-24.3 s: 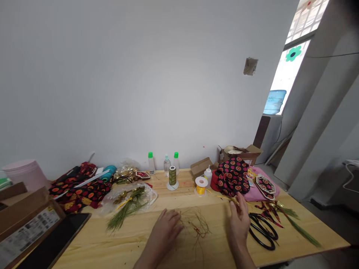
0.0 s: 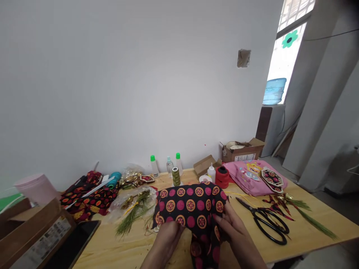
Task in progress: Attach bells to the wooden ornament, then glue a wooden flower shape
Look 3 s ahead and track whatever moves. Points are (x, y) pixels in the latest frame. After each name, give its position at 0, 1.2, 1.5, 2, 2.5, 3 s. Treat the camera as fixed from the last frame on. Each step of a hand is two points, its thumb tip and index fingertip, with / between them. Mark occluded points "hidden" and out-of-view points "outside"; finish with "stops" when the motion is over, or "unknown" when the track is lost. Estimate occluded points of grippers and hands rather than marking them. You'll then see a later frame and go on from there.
black fabric with red and orange circles: (191, 207) (209, 224) (220, 221) (213, 216) (210, 216) (202, 215)
solid wooden flower shape: hidden (191, 244) (189, 236) (156, 251) (190, 218) (177, 211)
right hand: (216, 216)/(213, 196) (229, 212)/(219, 206) (231, 207)/(224, 202) (223, 194)/(216, 193) (200, 215)/(194, 202) (238, 213)/(232, 206)

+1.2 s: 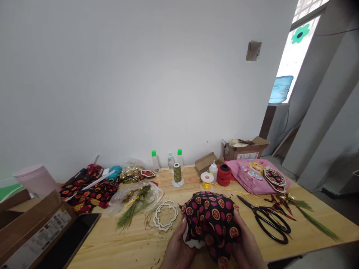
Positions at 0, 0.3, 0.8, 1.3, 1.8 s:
black fabric with red and orange circles: (210, 220) (222, 218) (215, 213) (213, 213) (204, 212)
solid wooden flower shape: (192, 239) (190, 232) (156, 245) (192, 214) (178, 206)
left hand: (187, 219)/(192, 211) (185, 218)/(188, 207) (170, 235)/(167, 230) (189, 200)/(199, 198) (169, 198)/(176, 190)
right hand: (232, 209)/(221, 203) (235, 205)/(227, 200) (227, 192)/(219, 191) (204, 212)/(197, 199) (241, 211)/(234, 204)

